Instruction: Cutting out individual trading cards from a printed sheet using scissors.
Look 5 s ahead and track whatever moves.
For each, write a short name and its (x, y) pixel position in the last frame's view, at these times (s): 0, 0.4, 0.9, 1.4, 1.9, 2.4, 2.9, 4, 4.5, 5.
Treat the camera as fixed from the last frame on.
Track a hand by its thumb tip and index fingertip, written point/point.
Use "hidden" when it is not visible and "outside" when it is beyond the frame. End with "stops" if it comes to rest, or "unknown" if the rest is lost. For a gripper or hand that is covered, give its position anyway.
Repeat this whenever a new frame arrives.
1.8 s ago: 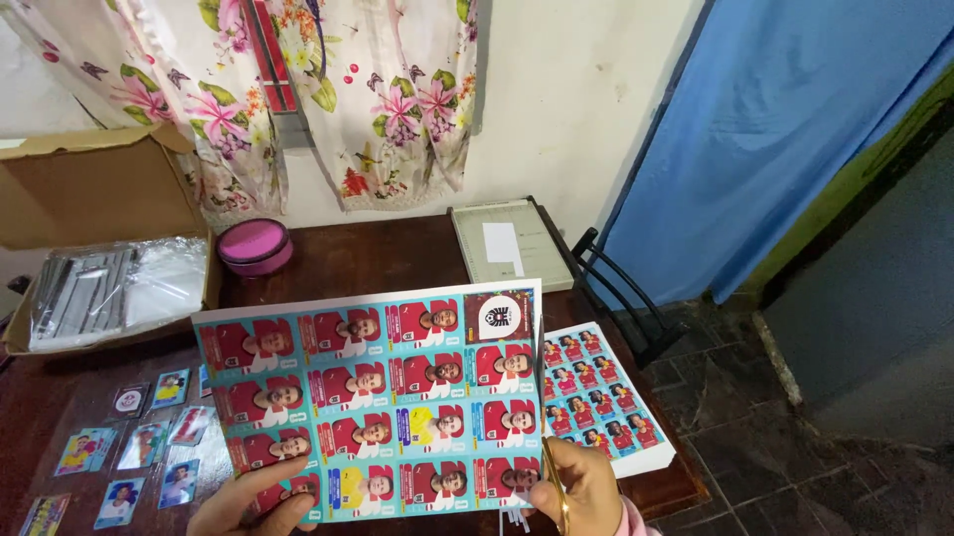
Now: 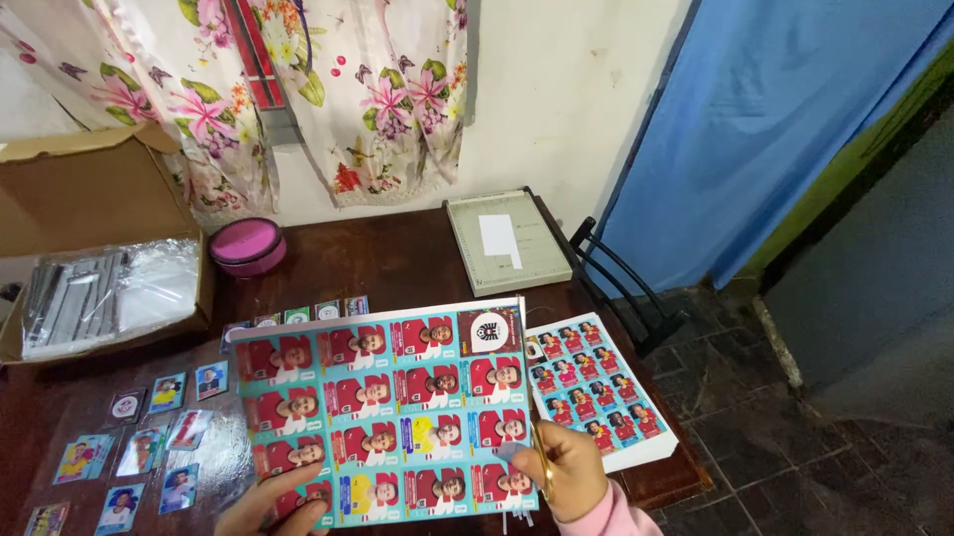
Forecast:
printed sheet of football cards: (391, 417) (414, 436) (389, 409) (366, 356) (301, 311) (315, 315) (317, 313) (306, 314) (324, 331) (324, 356)
gold-handled scissors: (535, 429) (512, 421) (479, 327) (524, 285) (503, 466) (503, 470) (505, 468) (511, 464) (509, 459) (497, 460)
right hand: (511, 456)/(522, 461) (498, 445)/(510, 461) (478, 385)/(482, 359) (484, 349)/(493, 339) outside/(505, 512) outside/(502, 526) outside/(506, 524) outside outside/(521, 532) (540, 535)/outside

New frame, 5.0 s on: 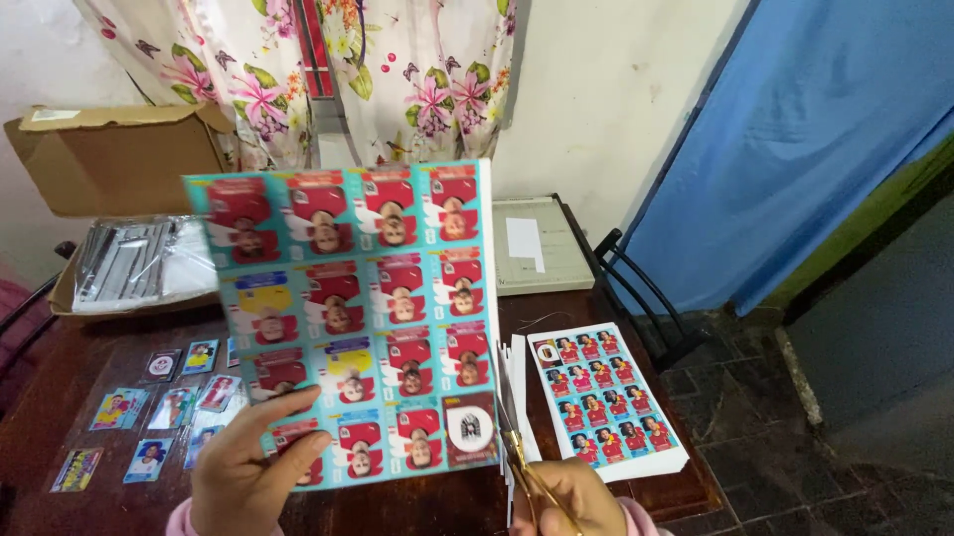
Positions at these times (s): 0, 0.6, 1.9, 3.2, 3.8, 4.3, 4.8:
printed sheet of football cards: (358, 328) (377, 343) (398, 361) (411, 376) (423, 396) (422, 395) (430, 412)
gold-handled scissors: (513, 444) (528, 467) (530, 460) (537, 449) (545, 441) (543, 441) (551, 427)
left hand: (321, 443)/(312, 396) (342, 459)/(330, 418) (348, 474)/(343, 432) (357, 484)/(356, 443) (362, 493)/(364, 451) (360, 495)/(362, 456) (362, 507)/(364, 465)
right hand: (551, 517)/(533, 526) (512, 515)/(509, 498) (523, 512)/(497, 467) (516, 496)/(505, 458) (520, 479)/(509, 439) (516, 480)/(509, 445) (528, 470)/(514, 441)

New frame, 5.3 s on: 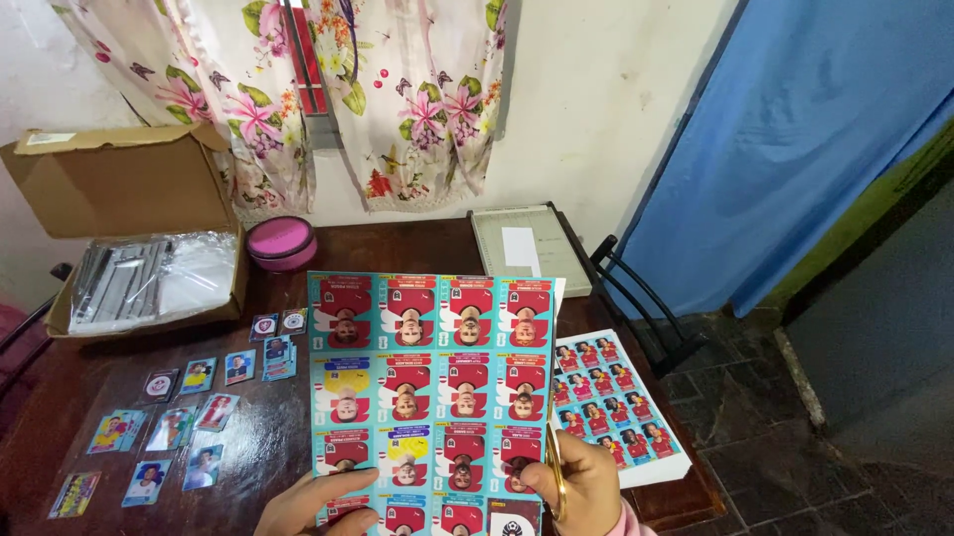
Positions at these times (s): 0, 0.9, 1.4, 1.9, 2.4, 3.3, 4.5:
printed sheet of football cards: (432, 420) (418, 424) (379, 423) (402, 446) (392, 411) (403, 456) (401, 457)
gold-handled scissors: (552, 429) (530, 403) (525, 404) (528, 397) (524, 400) (520, 426) (518, 427)
left hand: (367, 517)/(369, 475) (365, 513)/(365, 473) (329, 516)/(329, 475) (344, 478)/(348, 429) (338, 435)/(341, 375) (343, 485)/(346, 424) (345, 481)/(351, 421)
right hand: (525, 473)/(514, 446) (520, 440)/(520, 456) (513, 450)/(511, 455) (498, 459)/(499, 450) (544, 468)/(498, 446) (516, 472)/(492, 444) (495, 467)/(495, 460)

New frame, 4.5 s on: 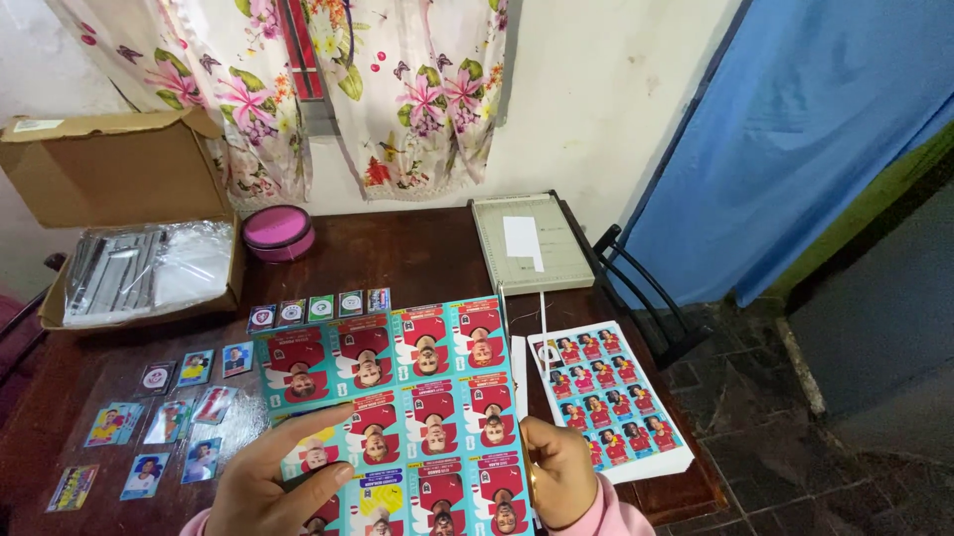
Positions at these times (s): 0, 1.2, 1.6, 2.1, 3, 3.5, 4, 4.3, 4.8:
printed sheet of football cards: (400, 447) (390, 359) (435, 387) (375, 346) (304, 261) (294, 263) (312, 264) (316, 265) (320, 267)
gold-handled scissors: (519, 417) (559, 354) (535, 302) (539, 216) (462, 443) stops
left hand: (343, 470)/(349, 410) (319, 417)/(276, 379) (299, 422)/(294, 390) (324, 408)/(327, 372) (290, 373)/(260, 316) (286, 374)/(255, 317) (292, 377)/(265, 318) stops
right hand: (495, 457)/(495, 450) (505, 406)/(508, 374) (519, 362)/(525, 350) (510, 287)/(533, 268) (460, 524)/(463, 510) (470, 520)/(472, 506) (466, 525)/(471, 513) stops

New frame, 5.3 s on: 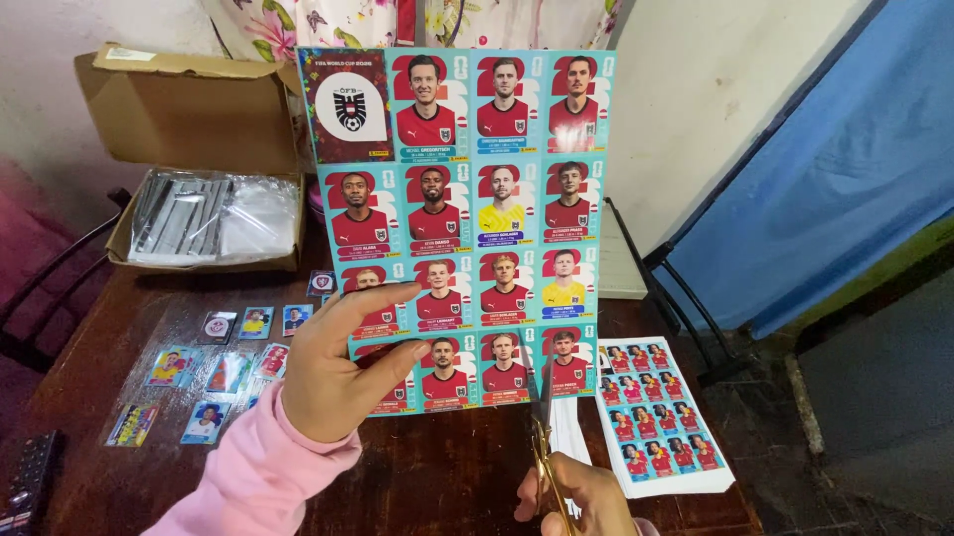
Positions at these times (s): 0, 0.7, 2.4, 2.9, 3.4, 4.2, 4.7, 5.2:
printed sheet of football cards: (465, 238) (455, 243) (456, 316) (452, 316) (447, 314) (446, 335) (454, 364) (454, 365)
gold-handled scissors: (541, 435) (539, 447) hidden hidden (516, 451) (526, 407) (534, 432) (536, 443)
left hand: (423, 348)/(411, 288) (422, 356)/(408, 293) (416, 405)/(406, 352) (417, 408)/(407, 356) (415, 408)/(405, 357) (400, 423)/(394, 371) (415, 442)/(409, 399) (416, 447)/(406, 400)
right hand: (551, 505)/(534, 497) (528, 519)/(536, 504) unknown

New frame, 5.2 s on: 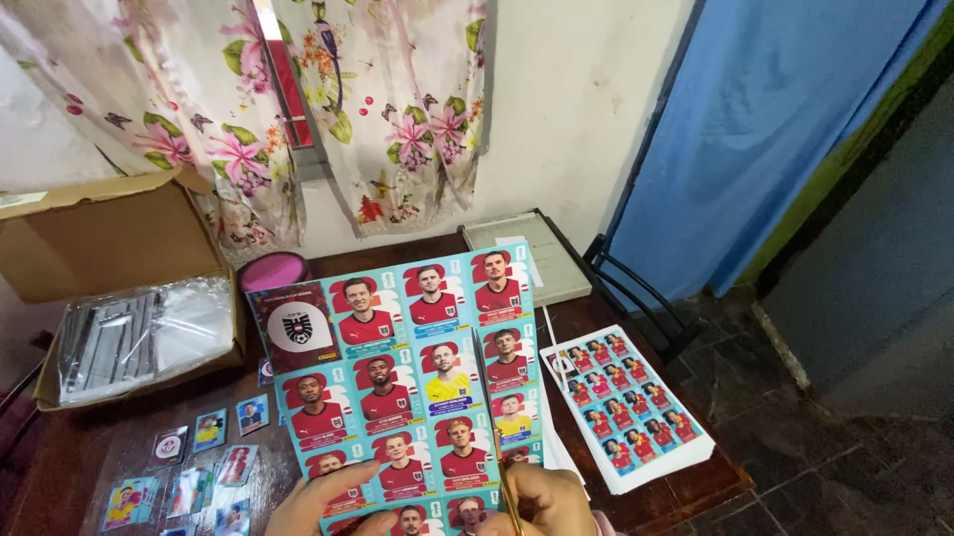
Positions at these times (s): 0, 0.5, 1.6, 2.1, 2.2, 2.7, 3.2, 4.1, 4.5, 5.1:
printed sheet of football cards: (410, 417) (407, 417) (430, 428) (426, 445) (425, 448) (420, 466) (341, 490) (345, 310) (356, 299) (364, 300)
gold-handled scissors: (502, 473) (500, 475) (513, 464) (515, 449) (514, 449) (495, 463) (501, 430) (487, 478) stops
strip of four football cards: hidden hidden hidden hidden hidden (498, 407) (469, 474) stops
left hand: (389, 512)/(368, 467) (385, 514)/(367, 469) (380, 516)/(384, 482) unknown
right hand: (484, 524)/(502, 509) (482, 521)/(522, 516) (493, 507)/(518, 498) (494, 498)/(505, 475) (492, 500)/(511, 479) (468, 481)/(468, 479) (490, 466)/(495, 474) outside outside outside

